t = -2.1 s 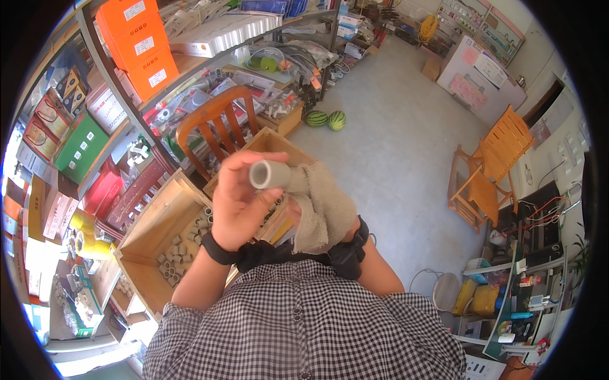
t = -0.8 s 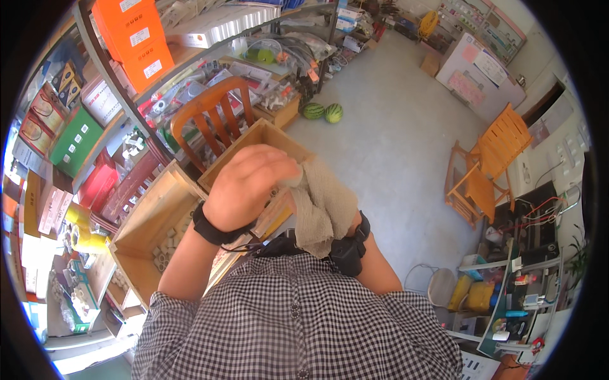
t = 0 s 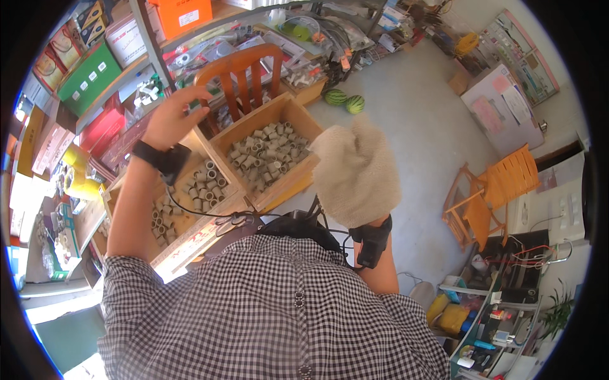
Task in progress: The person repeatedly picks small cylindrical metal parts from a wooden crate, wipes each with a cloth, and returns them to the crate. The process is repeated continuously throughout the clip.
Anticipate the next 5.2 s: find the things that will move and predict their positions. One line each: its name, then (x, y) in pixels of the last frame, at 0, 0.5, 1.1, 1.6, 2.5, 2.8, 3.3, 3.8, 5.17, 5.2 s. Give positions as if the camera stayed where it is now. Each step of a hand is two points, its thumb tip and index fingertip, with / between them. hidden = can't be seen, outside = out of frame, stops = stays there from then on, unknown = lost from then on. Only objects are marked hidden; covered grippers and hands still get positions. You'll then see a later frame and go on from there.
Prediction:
beige cloth: (355, 173) (350, 171) (333, 158) (330, 154) (333, 179) (336, 174) (335, 173) (336, 174) (346, 181) (346, 181)
gray cylindrical pipe fitting: hidden hidden hidden (198, 134) (312, 160) (322, 167) (313, 167) (310, 159) (283, 141) (282, 143)
left hand: (204, 111)/(208, 97) (200, 195)/(199, 188) (208, 194)/(213, 186) (193, 143)/(195, 127) (311, 176)/(331, 150) (312, 179)/(332, 159) (315, 185)/(317, 153) (305, 173)/(307, 142) (290, 159)/(283, 115) (290, 160)/(286, 121)
right hand: (327, 156)/(337, 137) (323, 147)/(333, 141) (304, 139)/(315, 126) (298, 153)/(305, 132) (310, 167)/(309, 137) (309, 167)/(311, 141) (316, 157)/(312, 134) (338, 137)/(313, 132) (365, 141)/(331, 139) (364, 141)/(331, 139)

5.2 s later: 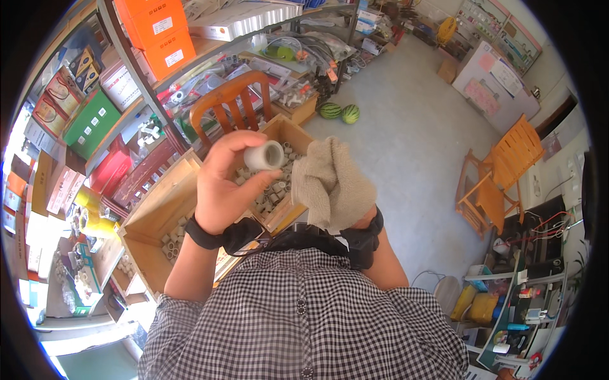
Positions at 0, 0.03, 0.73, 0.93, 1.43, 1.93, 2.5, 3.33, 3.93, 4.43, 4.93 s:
beige cloth: (332, 184) (333, 184) (338, 190) (342, 188) (371, 171) (357, 158) (361, 165) (367, 221) (328, 173) (301, 174) (315, 181)
gray cylindrical pipe fitting: (265, 157) (265, 159) (301, 184) (308, 184) (272, 142) hidden hidden hidden hidden hidden hidden
gray cylindrical pipe fitting: hidden hidden hidden hidden hidden hidden hidden hidden (188, 166) (273, 158) (291, 166)
left hand: (275, 172)/(261, 135) (275, 173)/(265, 139) (297, 195)/(308, 171) (292, 188)/(315, 172) (278, 154)/(269, 133) (197, 187)/(187, 167) (162, 208)/(158, 199) (219, 209)/(225, 201) (184, 172)/(186, 159) (273, 168)/(275, 146) (274, 183)/(282, 162)
right hand: (343, 144)/(311, 148) (344, 144)/(312, 148) (308, 195)/(308, 162) (312, 195)/(318, 160) (363, 150)/(359, 131) (349, 143)/(343, 133) (369, 136)/(348, 130) (389, 191)/(385, 193) (306, 179)/(294, 144) (281, 153)/(276, 136) (311, 144)/(291, 146)

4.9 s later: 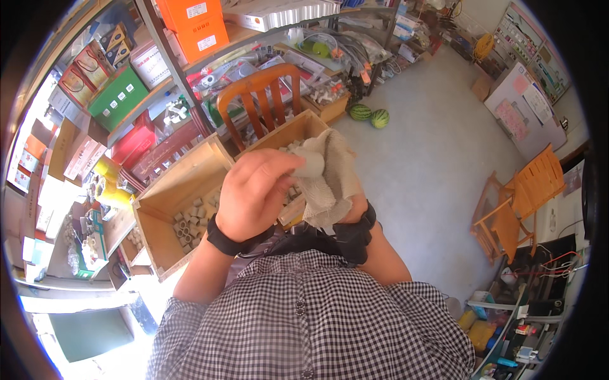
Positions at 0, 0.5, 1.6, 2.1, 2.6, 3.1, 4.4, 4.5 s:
beige cloth: (330, 182) (333, 179) (351, 182) (350, 188) (360, 184) (372, 189) (395, 196) (395, 196)
gray cylindrical pipe fitting: (307, 165) (289, 155) (290, 168) (303, 173) (323, 167) (303, 137) hidden hidden
left hand: (288, 179)/(297, 160) (280, 171)/(287, 150) (297, 184)/(290, 140) (312, 189)/(307, 153) (324, 185)/(325, 151) (296, 156)/(302, 134) (242, 228)/(245, 220) (246, 225)/(248, 216)
right hand: (331, 145)/(311, 144) (309, 166)/(316, 150) (339, 157)/(328, 151) (344, 153)/(323, 151) (326, 188)/(341, 145) (340, 194)/(346, 157) (371, 196)/(384, 167) (369, 198)/(383, 169)

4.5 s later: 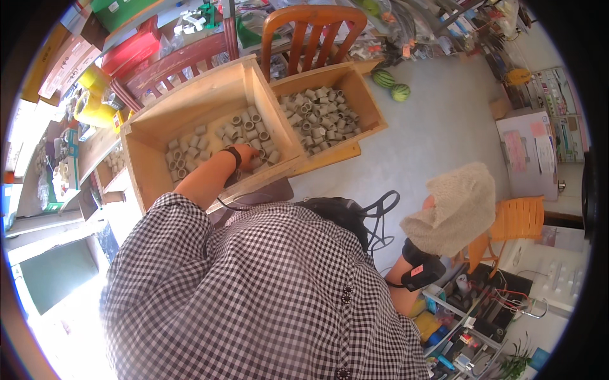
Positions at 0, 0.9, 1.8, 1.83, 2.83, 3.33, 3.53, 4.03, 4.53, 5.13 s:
beige cloth: (455, 209) (430, 183) (428, 205) (427, 204) (434, 209) (430, 210) (438, 208) (432, 208) (428, 214) (439, 213)
gray cylindrical pipe fitting: hidden (259, 96) (426, 190) (427, 188) (427, 173) (442, 178) (431, 160) (422, 181) (427, 197) hidden
left hand: (253, 167)/(255, 157) (257, 104)/(259, 82) (413, 200)/(448, 192) (413, 200)/(449, 190) (413, 186)/(441, 164) (430, 196)/(459, 162) (423, 180)/(441, 137) (413, 197)/(437, 175) (418, 206)/(441, 192) (338, 91)/(346, 68)
right hand: (429, 199)/(453, 179) (403, 167)/(425, 144) (418, 187)/(425, 159) (412, 186)/(422, 158) (429, 193)/(430, 165) (441, 180)/(425, 163) (444, 184)/(436, 171) (421, 182)/(423, 159) (411, 199)/(425, 175) (417, 206)/(442, 183)

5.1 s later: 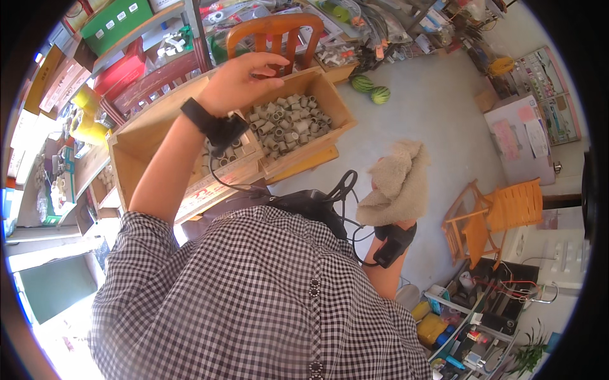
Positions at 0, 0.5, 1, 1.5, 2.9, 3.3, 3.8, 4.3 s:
beige cloth: (397, 185) (392, 186) (382, 173) (386, 168) (356, 149) (362, 154) stops
gray cylindrical pipe fitting: hidden hidden hidden hidden (336, 127) (337, 137) (338, 126) (336, 111)
left hand: (276, 82)/(284, 62) (217, 112)/(214, 113) (212, 151)/(212, 145) (211, 154)/(212, 152) (330, 146)/(348, 111) (334, 152)/(348, 124) (328, 142)/(341, 109) (331, 133)/(336, 84)
right hand: (370, 180)/(396, 154) (382, 169)/(396, 155) (369, 155)/(384, 144) (367, 151)/(382, 142) (319, 138)/(335, 103) (362, 125)/(347, 107) (356, 134)/(345, 113) (364, 129)/(350, 112)

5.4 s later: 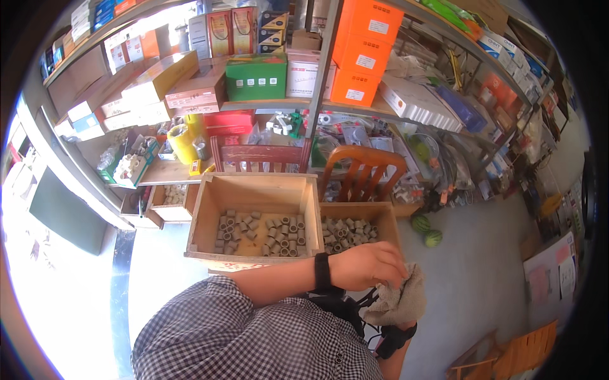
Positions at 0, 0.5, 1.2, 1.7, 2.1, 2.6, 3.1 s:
left hand: (385, 288)/(399, 284) (383, 274)/(398, 260) (307, 200)/(313, 191) (272, 240)/(273, 237) (264, 260)/(267, 255) (269, 246)/(272, 243) (313, 235)/(323, 229)
right hand: (371, 306)/(402, 270) (378, 301)/(404, 275) (385, 305)/(415, 286) (385, 307)/(414, 286) (382, 307)/(409, 291) (389, 293)/(411, 288) (394, 287)/(412, 279)

